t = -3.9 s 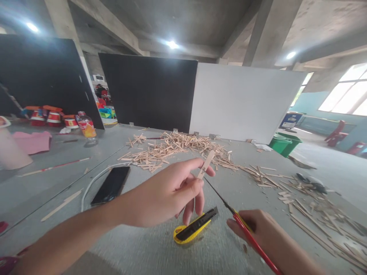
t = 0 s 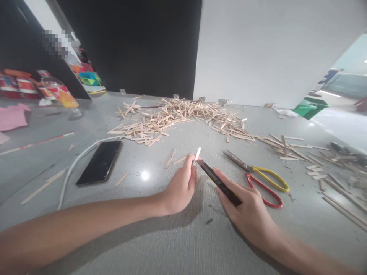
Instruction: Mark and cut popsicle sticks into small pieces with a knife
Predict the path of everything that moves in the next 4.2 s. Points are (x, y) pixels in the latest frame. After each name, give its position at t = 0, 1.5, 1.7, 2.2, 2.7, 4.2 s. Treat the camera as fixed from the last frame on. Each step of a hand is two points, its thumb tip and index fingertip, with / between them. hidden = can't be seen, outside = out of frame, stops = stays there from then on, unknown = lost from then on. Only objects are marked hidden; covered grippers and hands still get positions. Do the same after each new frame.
wooden popsicle stick: (197, 157) (195, 154) (198, 157) (198, 157) (205, 165) (212, 181)
yellow and black utility knife: (220, 184) (217, 185) (216, 183) (217, 182) (231, 186) (251, 219)
left hand: (199, 166)/(202, 166) (196, 163)/(197, 160) (198, 165)/(197, 162) (196, 163)/(198, 164) (206, 173)/(202, 172) (220, 194)/(217, 193)
right hand: (220, 190)/(213, 170) (220, 190)/(215, 170) (220, 189)/(216, 169) (220, 189)/(216, 170) (247, 188)/(237, 168) (227, 199)/(227, 197)

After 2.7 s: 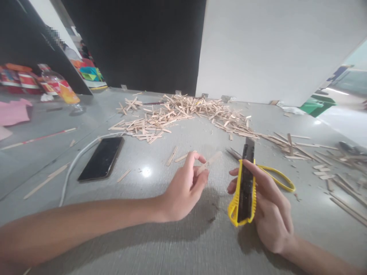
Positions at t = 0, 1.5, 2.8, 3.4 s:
wooden popsicle stick: (209, 163) (216, 179) stops
yellow and black utility knife: (245, 186) (275, 234) (276, 238) (268, 244)
left hand: (210, 171)/(206, 170) (225, 192)/(221, 191) (221, 195)/(222, 195) (223, 195)/(223, 193)
right hand: (254, 187)/(243, 166) (232, 198)/(232, 196) (228, 196)/(227, 198) (225, 205)/(223, 206)

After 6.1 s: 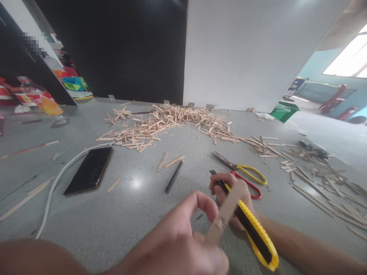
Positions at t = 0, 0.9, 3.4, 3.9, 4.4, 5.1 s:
wooden popsicle stick: (222, 218) (210, 191) (217, 188) (218, 186) (221, 191) (226, 205)
yellow and black utility knife: (247, 219) (241, 217) (253, 245) (238, 242) (299, 237) (272, 228)
left hand: (226, 236)/(217, 231) (226, 204)/(213, 194) (217, 200)/(221, 188) (218, 196)/(222, 191) (216, 195)/(223, 195) (223, 208)/(224, 219)
right hand: (215, 186)/(212, 183) (212, 188)/(209, 187) (237, 230)/(230, 233) (235, 233)/(221, 228) (294, 243)/(258, 200) (228, 188)/(218, 187)

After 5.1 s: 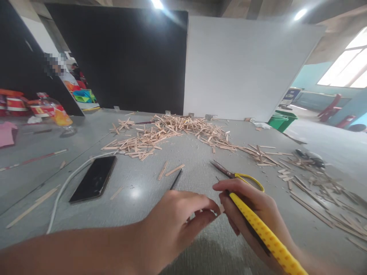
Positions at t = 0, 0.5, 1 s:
wooden popsicle stick: (220, 210) (215, 213) (210, 217)
yellow and black utility knife: (258, 229) (251, 232) (248, 235)
left hand: (217, 212)/(219, 223) (200, 223)/(208, 233) (211, 199)/(202, 217)
right hand: (222, 194)/(213, 193) (214, 200)/(207, 200) (217, 208)/(209, 197)

